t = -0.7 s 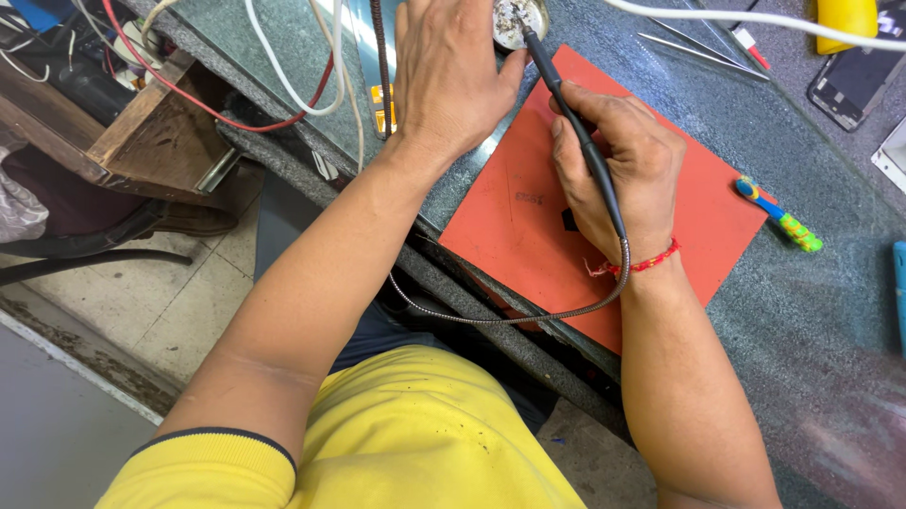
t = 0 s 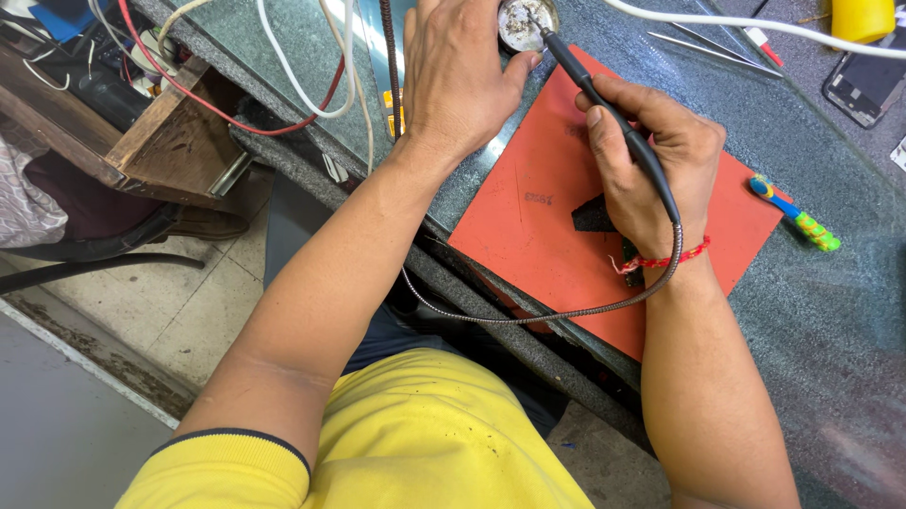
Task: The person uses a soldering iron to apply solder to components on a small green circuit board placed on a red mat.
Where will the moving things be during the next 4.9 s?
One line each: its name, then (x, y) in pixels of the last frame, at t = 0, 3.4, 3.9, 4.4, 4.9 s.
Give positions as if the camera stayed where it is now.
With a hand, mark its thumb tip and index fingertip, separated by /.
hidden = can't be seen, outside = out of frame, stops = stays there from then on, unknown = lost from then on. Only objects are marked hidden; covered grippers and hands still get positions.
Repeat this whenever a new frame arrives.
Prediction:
black soldering iron: (602, 103) (622, 82) (706, 193) (713, 367) (718, 355)
right hand: (594, 109)/(595, 85) (646, 67)/(614, 109) (786, 230)/(741, 233) (714, 393)/(730, 381) (718, 378)/(737, 363)

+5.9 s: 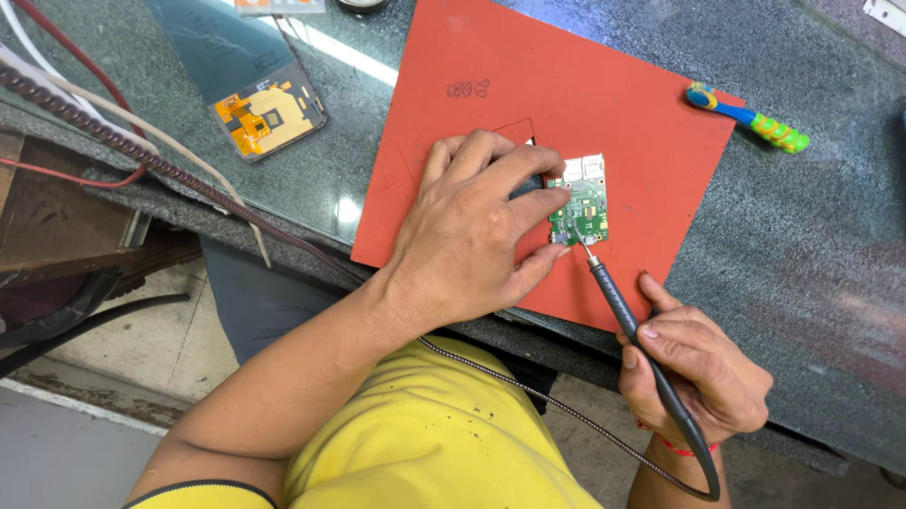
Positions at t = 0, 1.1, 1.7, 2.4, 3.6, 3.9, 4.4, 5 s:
black soldering iron: (631, 325) (622, 321) (625, 320) (633, 319) (628, 320) (683, 292) (660, 307) (645, 326)
left hand: (555, 255)/(561, 199) (555, 254)/(561, 203) (555, 251)/(561, 200) (559, 253)/(560, 203) (553, 255)/(558, 202) (553, 259)/(560, 179) (560, 254)/(572, 168) (566, 257)/(571, 178)
right hand: (641, 332)/(649, 328) (622, 326)/(636, 321) (626, 322)/(640, 320) (631, 323)/(641, 321) (632, 328)/(644, 323) (690, 326)/(702, 322) (667, 326)/(677, 320) (649, 332)/(657, 326)

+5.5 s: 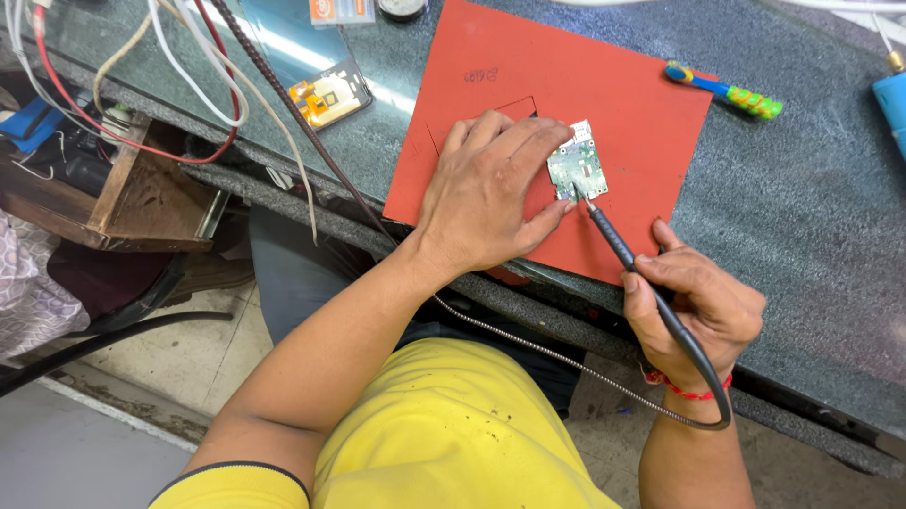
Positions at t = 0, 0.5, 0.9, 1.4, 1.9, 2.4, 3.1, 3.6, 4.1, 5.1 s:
black soldering iron: (633, 266) (635, 267) (638, 265) (702, 259) (637, 327) (281, 236) outside outside outside outside
small green circuit board: (576, 164) (583, 162) (585, 158) (585, 160) (556, 159) stops
left hand: (563, 208)/(565, 128) (564, 209)/(572, 124) (566, 207)/(573, 123) (563, 208)/(574, 127) (508, 268)/(492, 246) (136, 255)/(70, 240) (86, 241)/(16, 217) (111, 218)/outside (111, 216)/(8, 201) (92, 221)/outside
right hand: (633, 267)/(642, 264) (635, 265)/(646, 260) (637, 265)/(649, 257) (711, 269)/(717, 261) (655, 386)/(694, 369) (291, 263)/(285, 225) outside outside outside outside

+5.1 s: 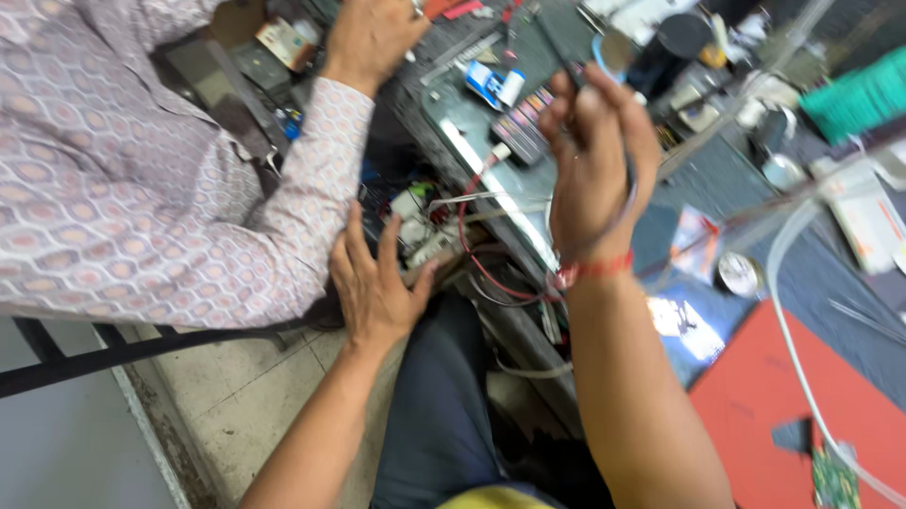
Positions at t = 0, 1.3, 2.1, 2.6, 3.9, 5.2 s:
black soldering iron: (569, 68) outside outside outside stops
small green circuit board: (835, 478) (832, 508) (836, 502) (834, 497) stops
left hand: (430, 261)/(392, 213) outside/(803, 462) outside/(791, 474) stops
right hand: (593, 102)/(586, 75) outside outside stops

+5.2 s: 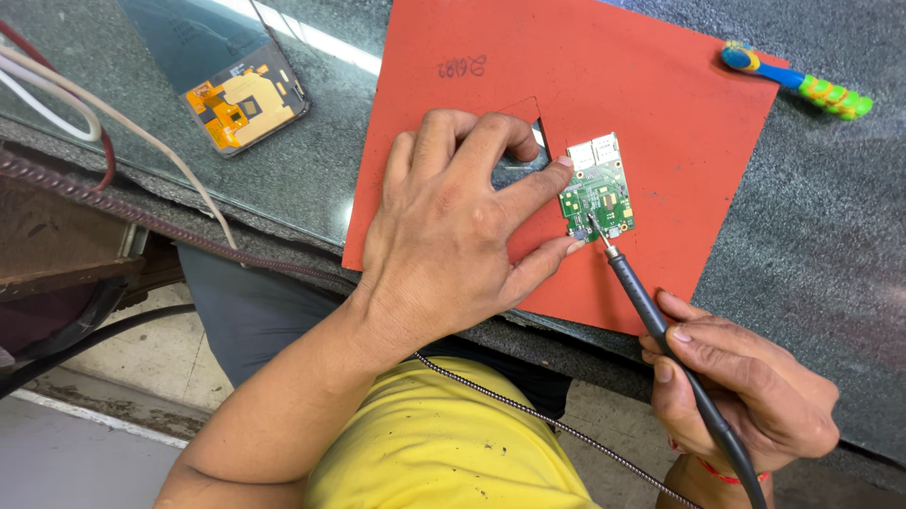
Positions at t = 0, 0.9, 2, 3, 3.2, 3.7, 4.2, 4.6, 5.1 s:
black soldering iron: (658, 329) (662, 331) (655, 336) (659, 332) (683, 329) (736, 324) (707, 319) (668, 337) (657, 322)
small green circuit board: (596, 188) (594, 191) (593, 192) (593, 192) (597, 190) (598, 192) (612, 193) (615, 197) (605, 192)
left hand: (561, 253)/(563, 177) (560, 255)/(563, 179) (559, 256)/(560, 178) (560, 255)/(562, 175) (566, 253)/(560, 174) (545, 219)/(608, 130) (583, 224)/(597, 139) (592, 237)/(593, 162) (585, 229)/(586, 165)
right hand: (668, 344)/(681, 327) (675, 343)/(684, 332) (659, 346)/(677, 331) (665, 348)/(682, 330) (698, 357)/(710, 340) (739, 330)/(750, 309) (716, 338)/(731, 316) (666, 321)/(682, 318) (656, 313)/(671, 315)

